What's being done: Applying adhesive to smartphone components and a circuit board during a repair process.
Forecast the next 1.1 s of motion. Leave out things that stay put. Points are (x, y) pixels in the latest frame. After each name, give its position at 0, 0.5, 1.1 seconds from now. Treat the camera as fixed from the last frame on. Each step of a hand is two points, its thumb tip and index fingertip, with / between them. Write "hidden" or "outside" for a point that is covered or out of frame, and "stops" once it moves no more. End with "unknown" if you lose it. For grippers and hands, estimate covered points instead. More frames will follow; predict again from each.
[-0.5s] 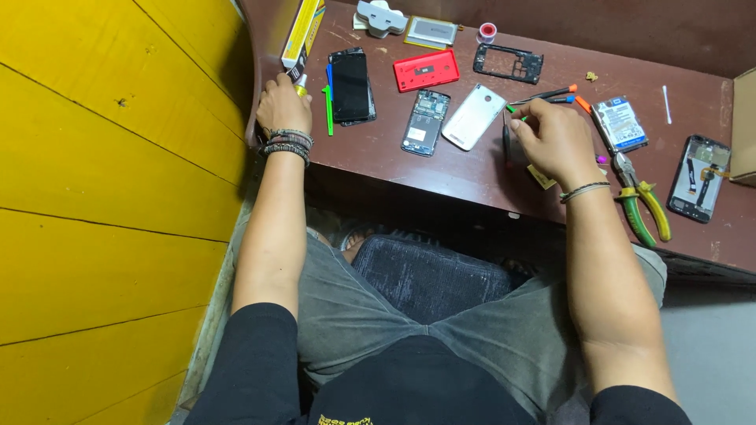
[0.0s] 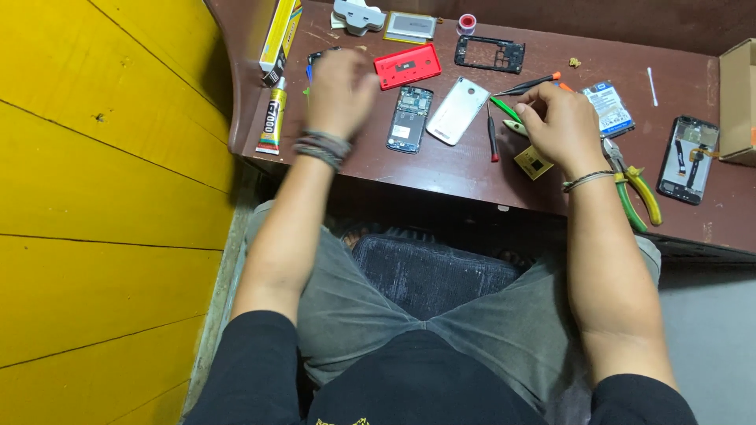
silver-white phone back cover: (458, 111) (467, 101) (494, 59)
left hand: (376, 79)/(363, 60) (476, 123)/(464, 58) (502, 88)/(481, 14)
right hand: (521, 105)/(522, 106) (526, 110)/(526, 102) (544, 80)/(563, 53)

